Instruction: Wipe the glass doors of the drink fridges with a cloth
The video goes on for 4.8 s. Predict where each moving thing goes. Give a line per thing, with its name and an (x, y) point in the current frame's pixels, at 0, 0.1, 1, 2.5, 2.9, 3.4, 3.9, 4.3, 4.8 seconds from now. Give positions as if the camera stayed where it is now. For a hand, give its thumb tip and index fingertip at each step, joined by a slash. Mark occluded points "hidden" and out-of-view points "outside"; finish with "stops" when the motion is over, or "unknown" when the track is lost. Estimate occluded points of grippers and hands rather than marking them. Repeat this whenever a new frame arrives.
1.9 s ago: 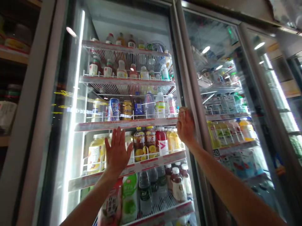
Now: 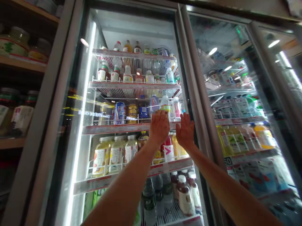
small beige cloth: (161, 113) (161, 113) (131, 109) (90, 122) (76, 123) (101, 125) (103, 130) (123, 138) (112, 139)
left hand: (168, 122)/(167, 113) (168, 123)/(168, 113) (138, 119)/(135, 108) (98, 126)/(91, 116) (89, 125)/(82, 116) (113, 135)/(112, 123) (113, 140)/(111, 128) (125, 149)/(128, 136) (116, 151)/(117, 138)
right hand: (178, 124)/(180, 113) (177, 124)/(179, 113) (158, 118)/(158, 108) (157, 121)/(157, 110) (157, 122)/(158, 111) (159, 130)/(158, 119) (151, 139)/(149, 129) stops

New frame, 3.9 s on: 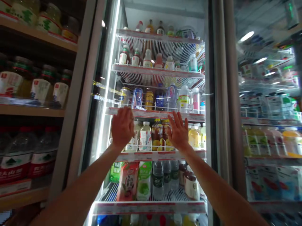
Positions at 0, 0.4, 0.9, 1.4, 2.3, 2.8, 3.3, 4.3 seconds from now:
small beige cloth: (126, 111) (143, 121) (133, 120) (126, 121) (155, 130) (152, 126) (148, 131) (125, 145)
left hand: (134, 122)/(133, 111) (144, 131)/(147, 120) (135, 132)/(138, 120) (129, 133)/(131, 121) (153, 141)/(158, 130) (153, 140)/(157, 128) (147, 142)/(150, 130) (130, 159)/(131, 147)
right hand: (168, 126)/(168, 116) (168, 127)/(167, 115) (169, 127)/(168, 117) (170, 128)/(168, 117) (170, 129)/(168, 118) (171, 130)/(169, 120) (172, 130)/(169, 120) (163, 149)/(161, 136)

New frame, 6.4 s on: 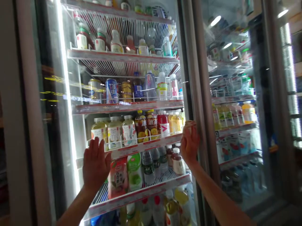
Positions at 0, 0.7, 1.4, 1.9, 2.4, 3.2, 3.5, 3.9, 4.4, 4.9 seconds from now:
small beige cloth: (190, 127) (161, 123) (189, 102) (186, 96) (178, 90) (167, 87) (123, 93) (98, 94) (47, 98) (57, 134)
left hand: (110, 153)/(103, 142) (110, 152)/(102, 139) (118, 126)/(107, 113) (117, 127)/(108, 113) (113, 118)/(104, 103) (101, 112)/(89, 100) (91, 115)/(81, 103) (79, 123)/(72, 111) (43, 127)/(33, 112) (26, 139)/(13, 121)
right hand: (180, 138)/(181, 128) (165, 135)/(160, 126) (178, 113)/(178, 103) (177, 106)/(177, 96) (170, 102)/(170, 92) (159, 99)/(157, 88) (131, 107)/(123, 96) (111, 105)/(100, 94) (68, 105)/(49, 98) (78, 135)/(56, 133)

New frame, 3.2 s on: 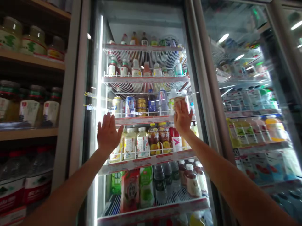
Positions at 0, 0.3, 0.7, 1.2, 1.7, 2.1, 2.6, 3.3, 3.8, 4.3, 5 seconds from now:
small beige cloth: (179, 103) (141, 109) (122, 110) (88, 114) (90, 142) (100, 153) (137, 130) (158, 143) (172, 158) (193, 170) (168, 179)
left hand: (123, 126)/(115, 115) (116, 128)/(109, 118) (106, 134)/(102, 123) (83, 137)/(78, 124) (72, 146)/(66, 131) (85, 157)/(81, 142) (118, 153)/(115, 138) (145, 155)/(142, 141) (157, 163)/(157, 148) (175, 186)/(173, 170) (155, 193)/(154, 176)
right hand: (171, 114)/(170, 104) (147, 121)/(141, 111) (131, 119)/(123, 110) (100, 119)/(88, 114) (104, 144)/(89, 142) (115, 155)/(100, 152) (146, 142)/(135, 136) (166, 152)/(156, 147) (182, 163)/(172, 159) (202, 177)/(193, 170) (178, 186)/(168, 180)

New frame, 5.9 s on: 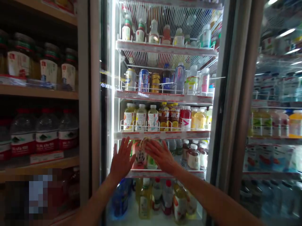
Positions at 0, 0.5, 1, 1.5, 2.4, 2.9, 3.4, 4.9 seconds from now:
small beige cloth: (145, 144) (139, 132) (114, 145) (110, 150) (178, 104) (178, 114) (173, 107) (204, 85)
left hand: (134, 152)/(132, 141) (120, 153)/(116, 141) (109, 159)/(105, 147) (108, 158)/(105, 144) (126, 124)/(120, 110) (145, 118)/(139, 105) (144, 119)/(141, 106) (149, 90)/(143, 79)
right hand: (153, 153)/(145, 147) (140, 150)/(133, 141) (122, 155)/(112, 149) (119, 154)/(106, 151) (174, 118)/(173, 107) (180, 128)/(176, 118) (178, 118)/(174, 108) (199, 99)/(199, 87)

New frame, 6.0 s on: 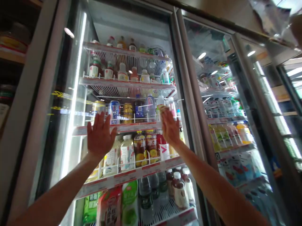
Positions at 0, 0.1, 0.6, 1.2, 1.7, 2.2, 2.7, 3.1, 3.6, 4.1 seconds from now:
small beige cloth: (165, 112) (180, 109) (147, 117) (138, 109) (76, 114) (115, 118) (140, 131) (98, 138) (82, 163) (139, 169)
left hand: (116, 127)/(110, 115) (116, 128)/(111, 115) (152, 126)/(151, 113) (143, 120)/(140, 111) (94, 119)/(82, 108) (119, 130)/(117, 117) (138, 144)/(140, 133) (111, 148)/(106, 135) (96, 170)/(90, 155) (135, 185)/(139, 171)
right hand: (163, 123)/(160, 113) (169, 117)/(171, 108) (162, 120)/(165, 108) (162, 120)/(163, 110) (162, 120)/(163, 111) (161, 121)/(162, 112) (147, 137)/(145, 127) (152, 146)/(151, 134) (152, 153)/(153, 139) (153, 164)/(151, 151)

